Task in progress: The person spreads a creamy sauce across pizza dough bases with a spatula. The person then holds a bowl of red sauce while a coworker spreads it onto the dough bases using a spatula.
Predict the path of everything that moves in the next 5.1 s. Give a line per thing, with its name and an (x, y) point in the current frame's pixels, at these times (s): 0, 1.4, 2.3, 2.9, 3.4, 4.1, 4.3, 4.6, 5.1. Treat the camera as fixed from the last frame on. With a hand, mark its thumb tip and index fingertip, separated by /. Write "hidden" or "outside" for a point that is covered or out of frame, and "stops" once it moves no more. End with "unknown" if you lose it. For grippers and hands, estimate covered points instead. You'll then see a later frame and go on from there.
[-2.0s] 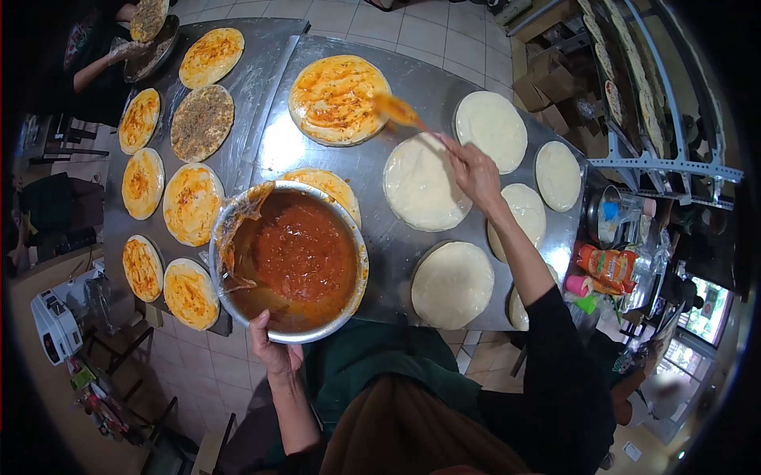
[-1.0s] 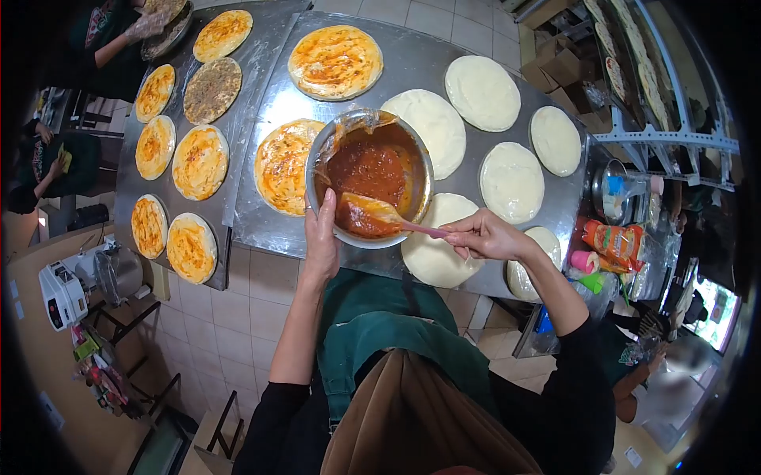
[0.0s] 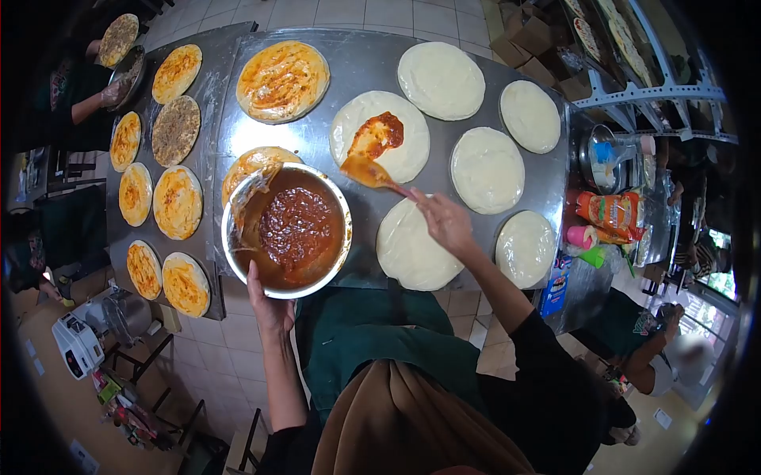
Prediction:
steel bowl of red sauce: (288, 230) (268, 268) (274, 276) (276, 272) (279, 267) (280, 265) (275, 268) (251, 275) (228, 292)
pink-handled spatula: (395, 186) (416, 186) (485, 99) (425, 133) (436, 148) (454, 155) (445, 187) (435, 185) (419, 222)
left hand: (250, 265)/(264, 246) (240, 310)/(245, 287) (251, 319)/(254, 294) (252, 315)/(256, 291) (252, 308)/(256, 285) (252, 306)/(257, 283) (245, 306)/(250, 281) (224, 315)/(231, 292) (204, 327)/(209, 303)
right hand: (427, 200)/(420, 185) (441, 211)/(437, 194) (495, 125)/(486, 120) (459, 160)/(452, 142) (463, 176)/(458, 159) (477, 191)/(473, 173) (460, 216)/(458, 200) (443, 224)/(444, 206) (429, 247)/(433, 230)

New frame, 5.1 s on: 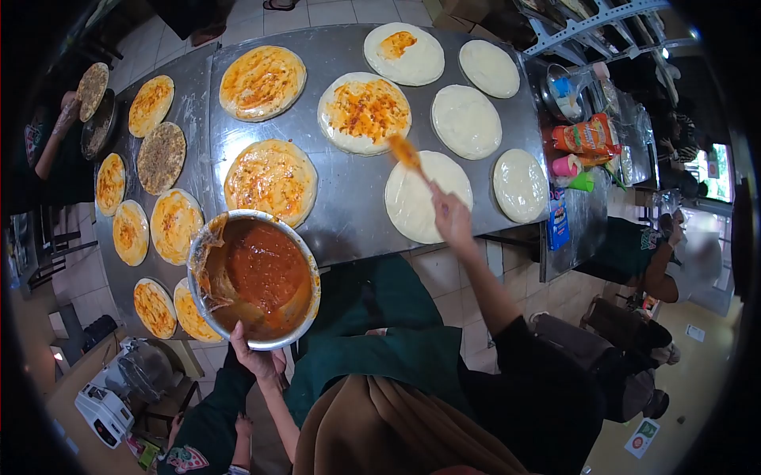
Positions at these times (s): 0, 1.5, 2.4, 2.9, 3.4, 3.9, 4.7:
steel bowl of red sauce: (254, 280) (242, 293) (280, 285) (315, 292) (324, 293) (334, 282) (344, 275)
pink-handled spatula: (421, 173) (383, 183) (380, 156) (376, 119) (389, 78) (388, 99) (395, 74)
left hand: (236, 323)/(236, 300) (228, 340)/(228, 314) (271, 335)/(267, 311) (315, 341)/(307, 320) (329, 341)/(316, 322) (337, 332)/(324, 312) (347, 323)/(335, 304)
right hand: (436, 194)/(435, 178) (401, 209)/(398, 191) (409, 167)/(399, 154) (401, 138)/(391, 126) (410, 96)/(398, 85) (418, 107)/(406, 99) (419, 88)/(404, 75)

